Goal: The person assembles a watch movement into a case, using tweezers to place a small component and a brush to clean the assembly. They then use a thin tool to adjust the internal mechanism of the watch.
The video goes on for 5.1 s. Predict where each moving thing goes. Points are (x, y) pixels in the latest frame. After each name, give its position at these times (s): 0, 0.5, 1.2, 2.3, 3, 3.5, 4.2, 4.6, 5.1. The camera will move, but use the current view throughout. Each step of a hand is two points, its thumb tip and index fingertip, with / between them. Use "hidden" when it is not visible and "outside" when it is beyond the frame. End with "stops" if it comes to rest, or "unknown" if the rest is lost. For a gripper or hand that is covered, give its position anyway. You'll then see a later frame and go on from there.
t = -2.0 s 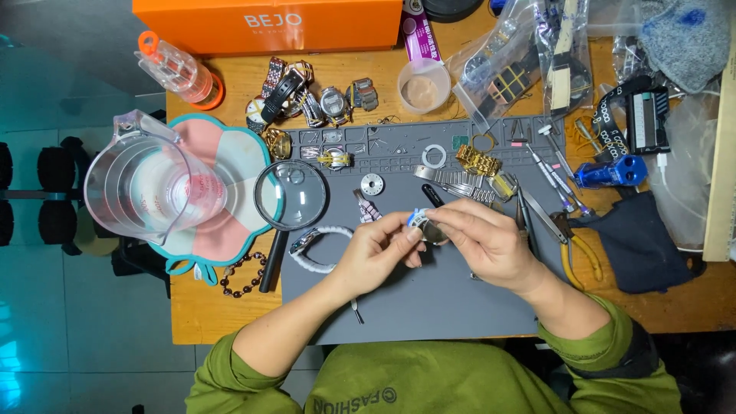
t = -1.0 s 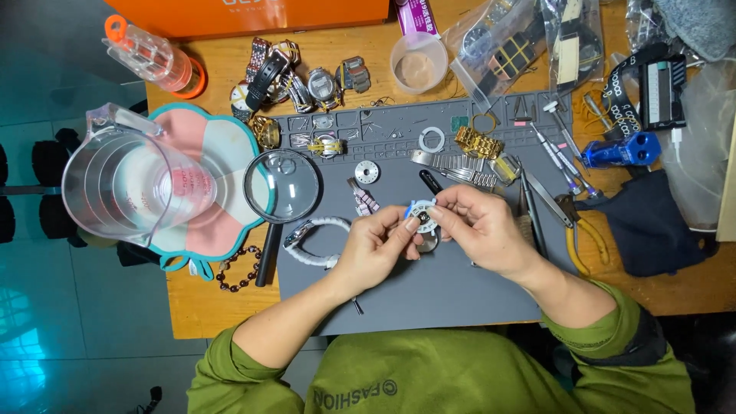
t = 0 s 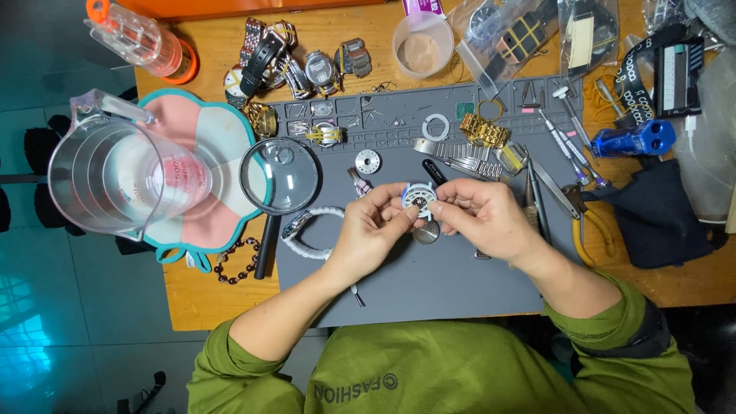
white plastic movement spacer ring: (420, 201) (423, 210) (414, 207) (418, 202) (434, 197) (467, 177) (423, 203) (411, 207) (418, 205)
left hand: (416, 211)/(416, 189) (415, 207)/(420, 199) (407, 201)/(409, 205) (408, 198)/(410, 200) (403, 195)/(416, 203) (421, 218)/(422, 206) (403, 194)/(418, 204) (404, 195)/(416, 201) (408, 200)/(416, 197)
right hand: (433, 208)/(432, 204) (429, 205)/(430, 212) (436, 194)/(427, 214) (434, 203)/(434, 195) (451, 189)/(452, 190) (486, 174)/(492, 167) (436, 214)/(428, 209) (423, 215)/(414, 217) (433, 214)/(423, 205)

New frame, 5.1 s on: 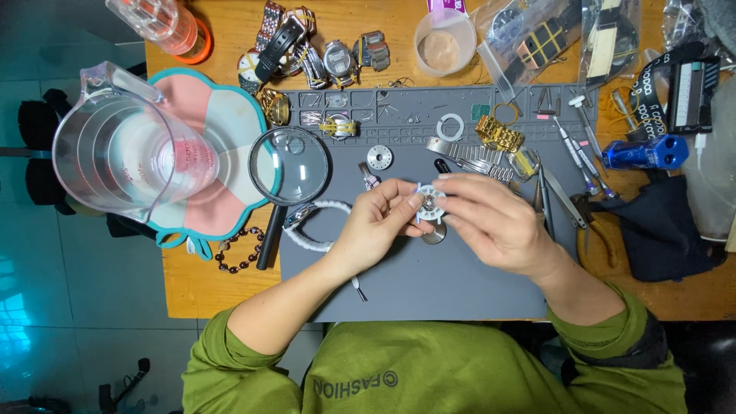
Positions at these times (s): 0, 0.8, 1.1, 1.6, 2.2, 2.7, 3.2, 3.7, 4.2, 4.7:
blue watch case: (429, 205) (439, 203) (435, 205) (432, 207) (435, 201) (433, 202) (417, 183) (435, 194) (434, 201) (438, 206)
white plastic movement spacer ring: (430, 204) (441, 203) (436, 205) (434, 207) (436, 201) (434, 202) (419, 183) (438, 193) hidden hidden
round metal watch case back: (435, 233) (435, 233) (435, 233) (435, 233) (435, 233) (435, 233) (431, 233) (456, 202) (437, 203) (442, 210)
left hand: (419, 197)/(427, 195) (423, 209)/(431, 196) (421, 211)/(427, 200) (418, 209)/(425, 203) (423, 207)/(431, 199) (428, 207)/(431, 199) (409, 189)/(412, 182) (425, 201)/(434, 184) (435, 213)/(437, 184) (433, 219)/(439, 198)
right hand: (447, 213)/(438, 203) (440, 213)/(438, 200) (434, 214)/(430, 202) (444, 206)/(430, 200) (443, 203)/(434, 197) (442, 203)/(431, 199) (435, 245)/(439, 233) (468, 199)/(464, 184) (449, 197)/(446, 182) (450, 210)/(446, 194)

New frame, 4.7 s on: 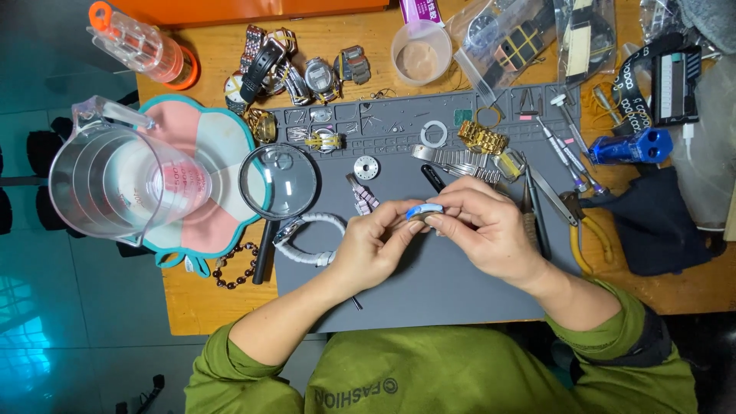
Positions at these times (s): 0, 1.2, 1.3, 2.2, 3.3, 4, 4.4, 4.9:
blue watch case: (423, 212) (434, 239) (438, 237) (314, 226) (346, 232) (416, 222) (416, 222) (409, 224)
round metal watch case back: (425, 216) (435, 246) (438, 243) (314, 235) (345, 241) (419, 224) (418, 224) (409, 225)
dark navy cloth: (655, 223) (655, 223) (655, 223) (655, 223) (439, 300) (429, 254) stops
twine-wrapped metal tool: (528, 216) (528, 216) (528, 216) (528, 216) (528, 216) (528, 229) (579, 244) (465, 233)
left hand: (418, 225)/(424, 203) (426, 247)/(428, 238) (427, 244)/(432, 231) (307, 234)/(312, 236) (336, 242)/(348, 223) (416, 222)/(410, 216) (417, 223)/(413, 214) (408, 223)/(407, 214)
right hand: (435, 215)/(430, 200) (429, 257)/(448, 276) (428, 257)/(450, 279) (401, 208)/(383, 202) (451, 311)/(439, 302) (516, 249)/(549, 235) (566, 255)/(573, 220) (441, 237)/(452, 225)

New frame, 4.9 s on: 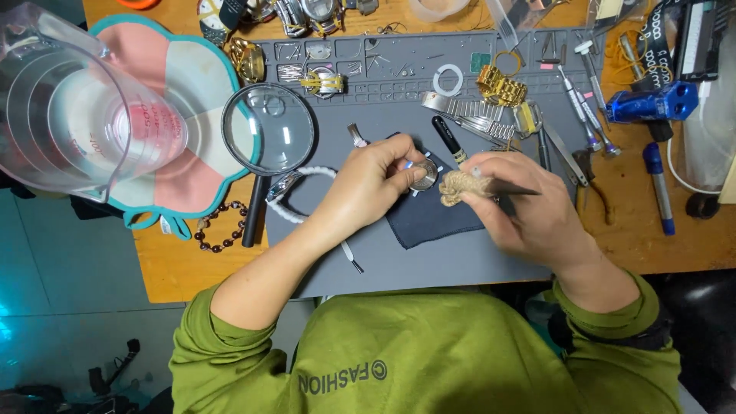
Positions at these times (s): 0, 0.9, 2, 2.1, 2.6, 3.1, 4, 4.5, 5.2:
blue watch case: (421, 174) (421, 178) (418, 181) (420, 181) (426, 181) (432, 179) stops
round metal watch case back: (422, 175) (421, 180) (419, 183) (421, 181) (428, 182) (435, 179) stops
twine-wrapped metal tool: (477, 185) (486, 165) (446, 194) (449, 196) (455, 195) (479, 162) (459, 158) (472, 214) (492, 186)
left hand: (420, 172)/(419, 163) (414, 172)/(428, 165) (420, 178)/(425, 162) (421, 189)/(418, 166) (423, 204)/(431, 186) (430, 202)/(434, 186) (432, 201)/(434, 191) stops
right hand: (464, 186)/(479, 172) (468, 172)/(482, 149) (439, 199)/(443, 188) (440, 201)/(445, 190) (448, 200)/(456, 184) (470, 169)/(480, 146) (452, 173)/(459, 157) (470, 217)/(462, 202) (486, 196)/(494, 172)

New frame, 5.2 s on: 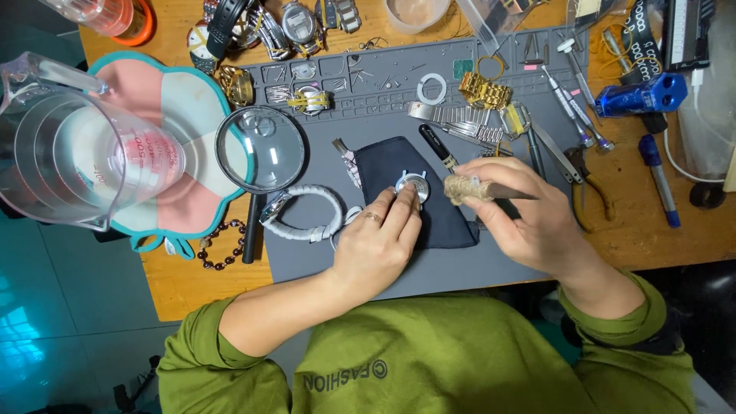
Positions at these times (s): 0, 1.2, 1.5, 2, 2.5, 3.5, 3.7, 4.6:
blue watch case: (413, 187) (412, 189) (408, 186) (407, 187) (411, 188) (430, 188) (432, 191) (415, 181)
round metal watch case back: (415, 187) (413, 189) (412, 189) (409, 189) (413, 188) (433, 189) (434, 192) hidden
twine-wrapped metal tool: (475, 190) (469, 189) (428, 181) (433, 182) (462, 211) (667, 206) (666, 209) (664, 219)
left hand: (414, 207)/(416, 202) (411, 208)/(416, 198) (415, 208)/(416, 199) (413, 208)/(413, 201) (415, 207)/(414, 200) (421, 213)/(434, 197) (434, 207)/(433, 200) (409, 177)/(413, 171)
right hand: (463, 202)/(467, 179) (463, 196)/(467, 176) (426, 185)/(416, 165) (430, 187)/(424, 166) (449, 209)/(454, 200) (646, 211)/(669, 195) (631, 186)/(636, 181) (567, 110)/(563, 117)

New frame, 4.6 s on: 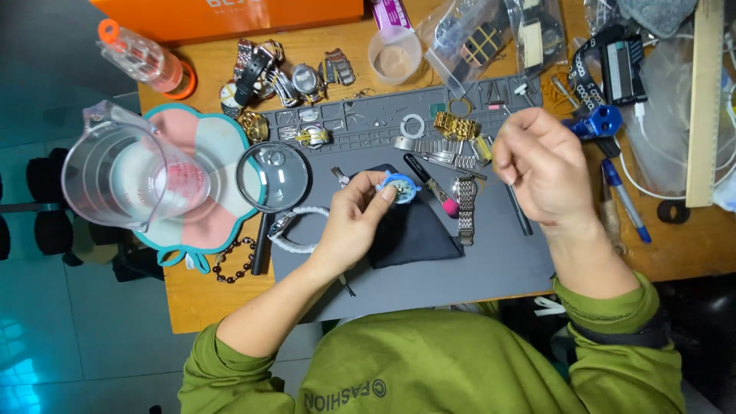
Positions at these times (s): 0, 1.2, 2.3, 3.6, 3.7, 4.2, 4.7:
blue watch case: (398, 189) (408, 178) (408, 191) (411, 185) (411, 185) (381, 168) (340, 138)
round metal watch case back: hidden (410, 187) (407, 197) hidden hidden (381, 173) hidden
thin tan strand: hidden hidden hidden hidden (414, 203) (405, 190) (377, 160)
left hand: (393, 184)/(397, 182) (406, 188)/(409, 176) (408, 195)/(415, 186) (406, 191)/(414, 177) (407, 190)/(415, 176) (376, 176)/(382, 161) (333, 139)/(345, 140)
right hand: (509, 126)/(508, 132) (413, 191)/(412, 177) (428, 205)/(424, 187) (424, 202)/(416, 182) (425, 204)/(414, 173) (424, 185)/(407, 182) (423, 175)/(422, 130)

